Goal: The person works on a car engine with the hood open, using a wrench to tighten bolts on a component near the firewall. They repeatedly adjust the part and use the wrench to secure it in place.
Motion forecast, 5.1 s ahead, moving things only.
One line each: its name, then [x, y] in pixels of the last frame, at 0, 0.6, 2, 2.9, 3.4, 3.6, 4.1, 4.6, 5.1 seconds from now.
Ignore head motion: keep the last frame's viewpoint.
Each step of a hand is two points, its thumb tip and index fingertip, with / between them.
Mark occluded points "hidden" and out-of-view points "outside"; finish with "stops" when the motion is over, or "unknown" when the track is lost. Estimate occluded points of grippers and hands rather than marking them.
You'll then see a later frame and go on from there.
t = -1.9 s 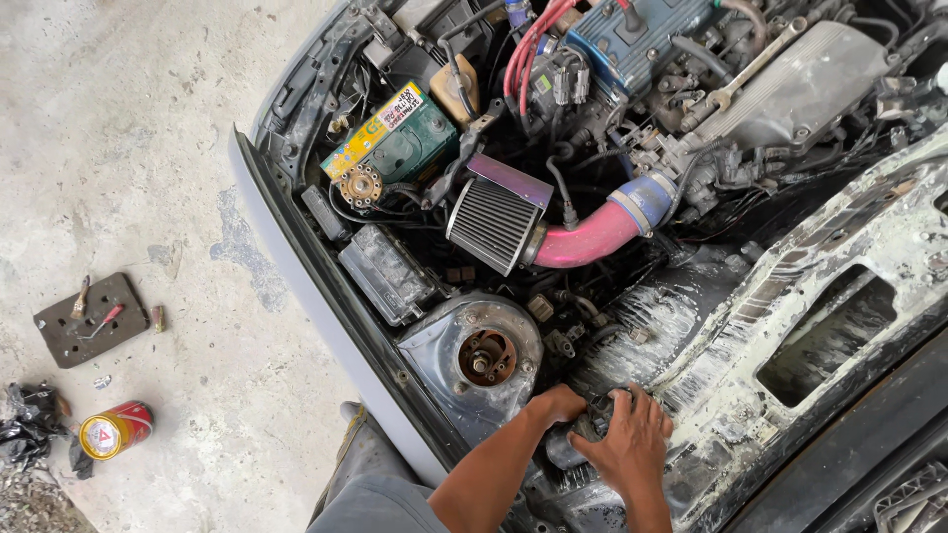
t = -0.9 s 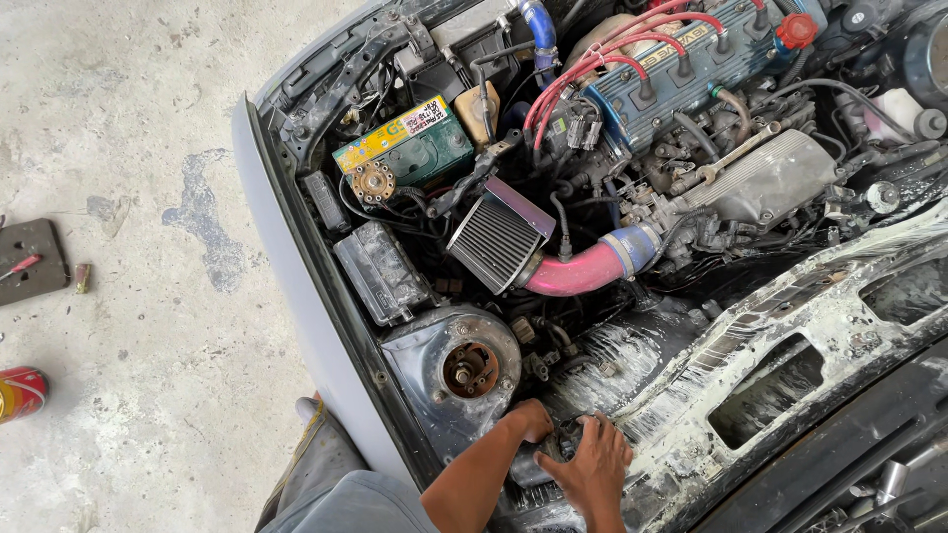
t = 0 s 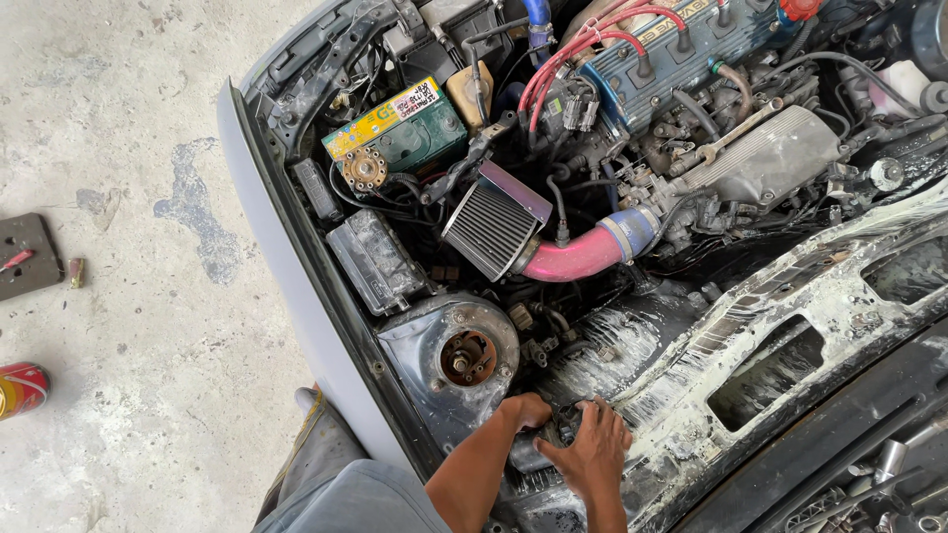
small silver combination wrench: hidden hidden hidden hidden hidden hidden hidden [598, 441] [765, 504]
dark cylindrical wiper motor: [545, 438] [546, 438] [547, 436] [548, 438] [547, 445] [549, 447] [553, 445] [569, 457] [540, 435]
left hand: [539, 413]/[534, 425] [532, 414]/[529, 423] [532, 413]/[552, 425] [535, 417]/[536, 426] [530, 428]/[528, 435] [539, 420]/[536, 424] [549, 421]/[540, 428] [610, 414]/[617, 420] [557, 434]/[542, 427]
right hand: [530, 439]/[587, 405] [533, 441]/[585, 406] [535, 443]/[585, 408] [539, 444]/[586, 409] [542, 449]/[582, 416] [542, 451]/[583, 416] [544, 444]/[588, 405] [588, 456]/[571, 450] [765, 527]/[771, 520]

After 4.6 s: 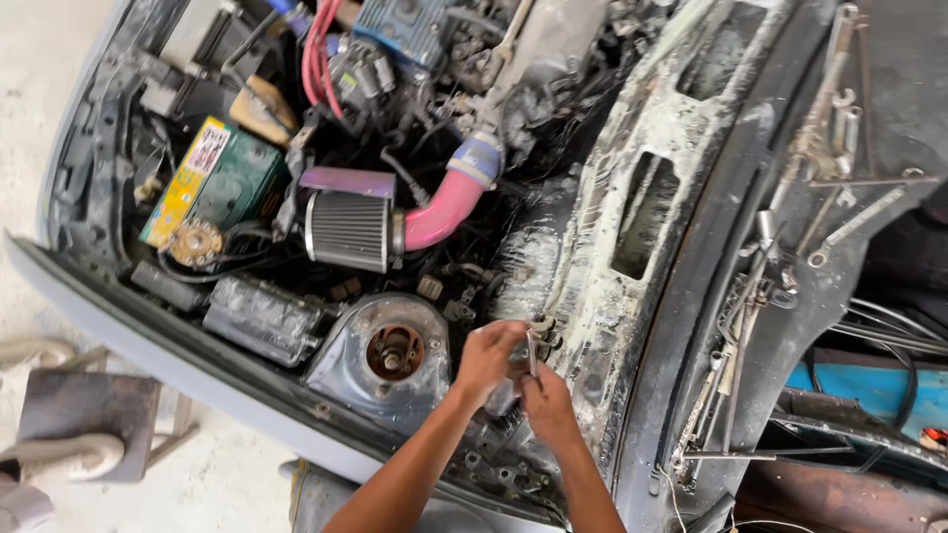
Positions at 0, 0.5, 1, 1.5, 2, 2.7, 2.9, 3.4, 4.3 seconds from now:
small silver combination wrench: [532, 355] [689, 322] [703, 324] [700, 336] stops
dark cylindrical wiper motor: [508, 385] [502, 375] [500, 373] [506, 379] [502, 376] [508, 371] [502, 368] [499, 365] [508, 378]
left hand: [521, 330]/[532, 330] [513, 367]/[502, 368] [489, 357]/[490, 363] [508, 358]/[500, 366] [509, 355]/[501, 363] [509, 344]/[495, 357] [514, 349]/[506, 364] [486, 338]/[486, 348] [493, 352]/[488, 356]
right hand: [522, 374]/[508, 378] [688, 342]/[692, 333] [705, 345]/[715, 328] [576, 350]/[593, 322] [499, 413]/[508, 337] [475, 403]/[515, 411] [480, 397]/[502, 413] [480, 400]/[511, 410] [493, 409]/[492, 411]

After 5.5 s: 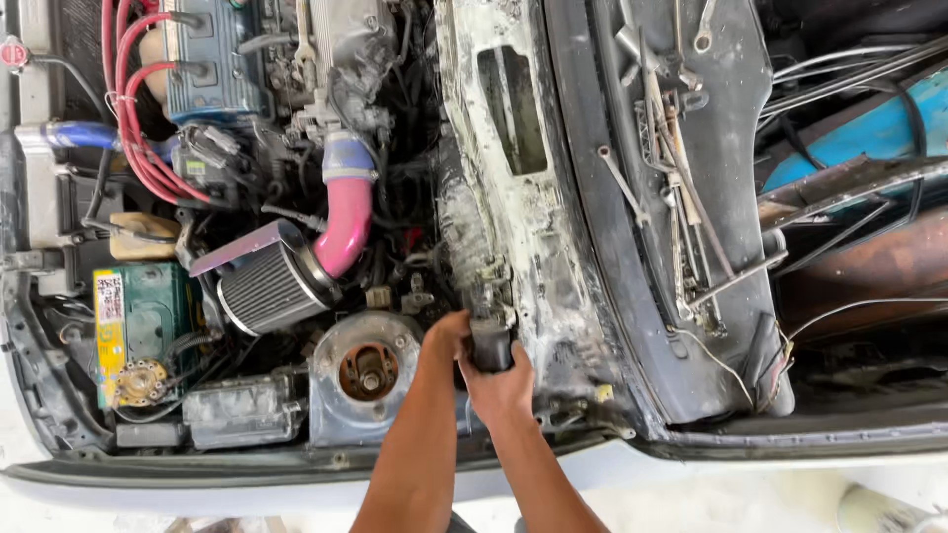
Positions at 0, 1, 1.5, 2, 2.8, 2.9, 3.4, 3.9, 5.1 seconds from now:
left hand: [484, 362]/[474, 330] [467, 327]/[464, 320] [467, 338]/[465, 330] [474, 317]/[473, 330] [462, 334]/[467, 329] [463, 323]/[465, 319] [468, 332]/[471, 336] [466, 310]/[471, 328] [463, 314]/[468, 314]
right hand: [510, 346]/[492, 345] [503, 329]/[479, 331] [501, 324]/[481, 331] [500, 326]/[482, 332] stops

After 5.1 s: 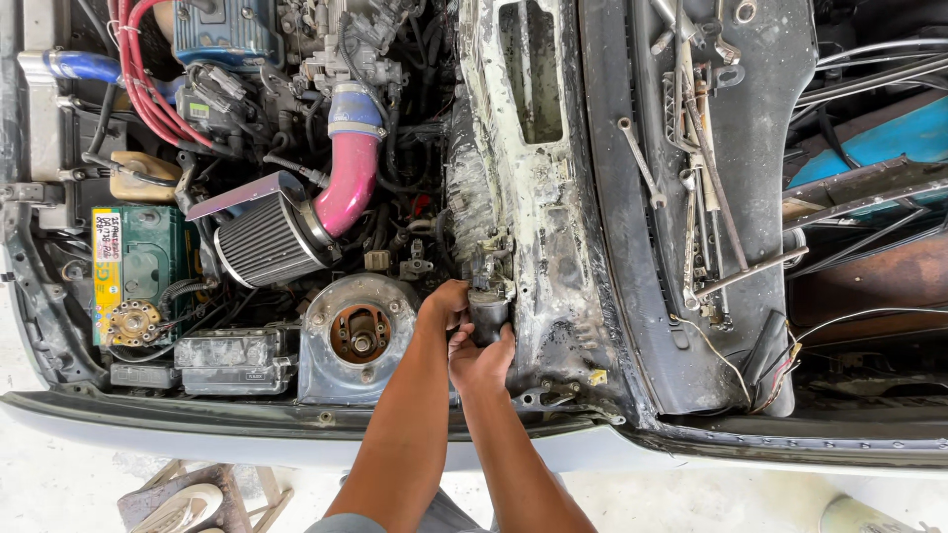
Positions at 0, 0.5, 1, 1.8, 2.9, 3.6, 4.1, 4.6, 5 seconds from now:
left hand: [472, 300]/[477, 301] [477, 299]/[482, 315] [474, 302]/[475, 313] [472, 296]/[480, 302] [471, 296]/[475, 310] [465, 289]/[471, 303] [463, 330]/[467, 326] [463, 317]/[466, 308] [467, 293]/[476, 300]

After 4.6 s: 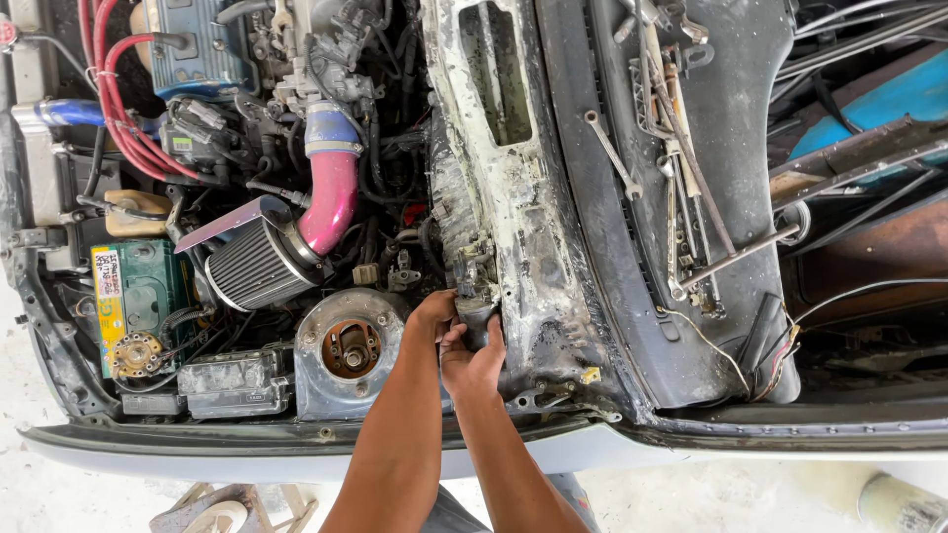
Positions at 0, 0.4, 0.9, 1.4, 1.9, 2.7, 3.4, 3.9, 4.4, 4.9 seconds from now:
left hand: [460, 322]/[463, 313] [460, 298]/[470, 304] [465, 315]/[470, 320] [465, 325]/[464, 314] [452, 300]/[464, 313] [462, 299]/[468, 307] [459, 300]/[471, 309] [459, 297]/[469, 308] [458, 295]/[467, 306] [463, 303]/[469, 317]

